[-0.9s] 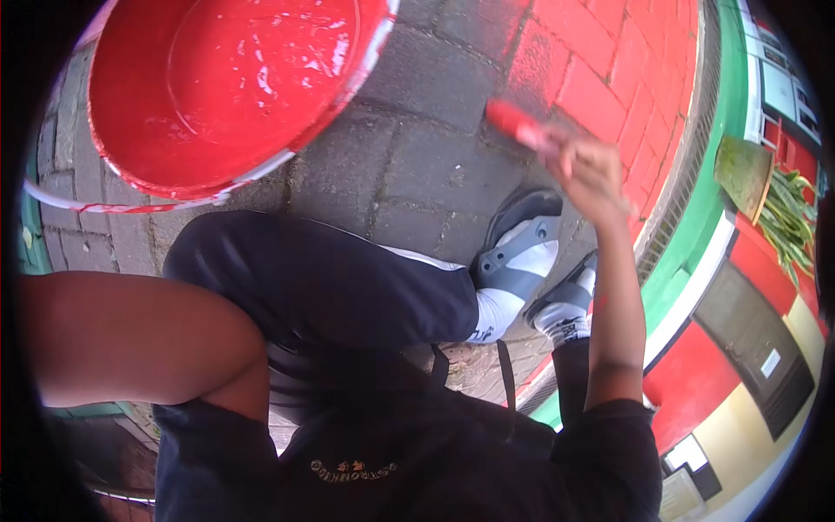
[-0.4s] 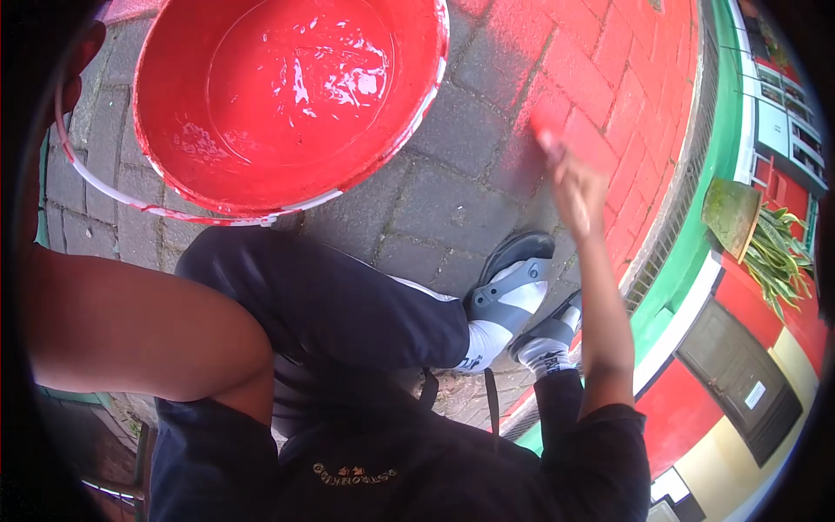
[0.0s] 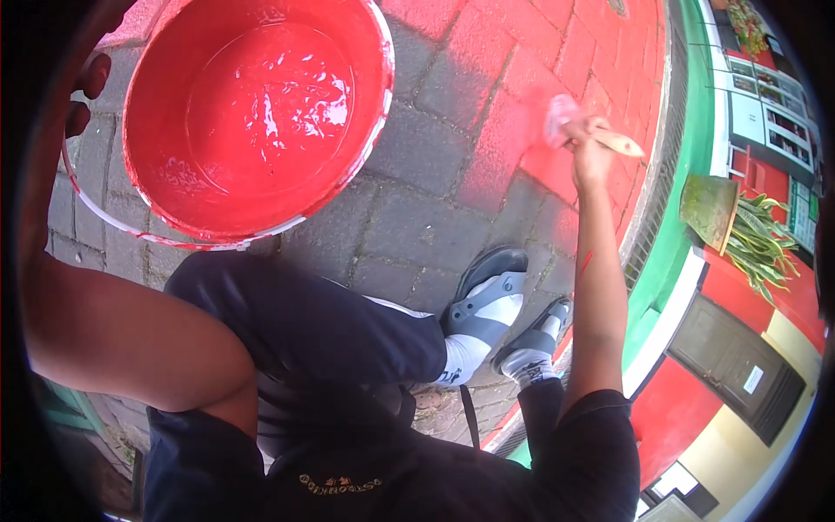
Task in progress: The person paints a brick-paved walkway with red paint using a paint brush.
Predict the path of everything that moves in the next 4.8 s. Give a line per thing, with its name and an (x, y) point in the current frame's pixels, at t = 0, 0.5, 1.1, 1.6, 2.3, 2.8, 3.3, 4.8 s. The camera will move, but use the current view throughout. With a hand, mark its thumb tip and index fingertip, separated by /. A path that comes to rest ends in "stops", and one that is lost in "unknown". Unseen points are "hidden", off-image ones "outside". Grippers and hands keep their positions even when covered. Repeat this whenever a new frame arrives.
bucket of red paint: (257, 115) (267, 99) (292, 80) (270, 84) (336, 75) (309, 77) (303, 81) (294, 89)
paint brush with wooden handle: (577, 127) (524, 159) (526, 162) (515, 206) (543, 161) (504, 222) (519, 159) (555, 152)
right hand: (563, 127)/(582, 138) (537, 156)/(555, 160) (533, 162)/(552, 168) (522, 191)/(541, 195) (544, 162)/(561, 170) (522, 232)/(533, 237) (525, 179)/(529, 185) (554, 153)/(571, 164)

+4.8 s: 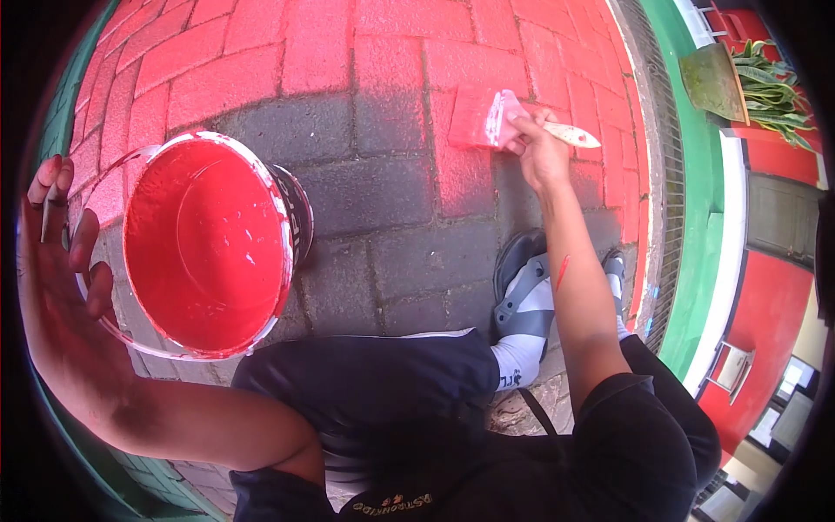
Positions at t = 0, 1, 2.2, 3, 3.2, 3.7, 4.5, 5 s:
bucket of red paint: (211, 245) (204, 249) (203, 246) (195, 256) (197, 258) (196, 252) (139, 303) (128, 315)
paint brush with wooden handle: (509, 123) (476, 222) (507, 56) (485, 216) (495, 223) (475, 168) (146, 258) (161, 241)
right hand: (509, 125)/(532, 124) (476, 254)/(479, 248) (495, 81)/(513, 82) (482, 260)/(493, 242) (514, 254)/(520, 244) (485, 184)/(485, 181) (139, 266)/(149, 265) (157, 245)/(157, 223)

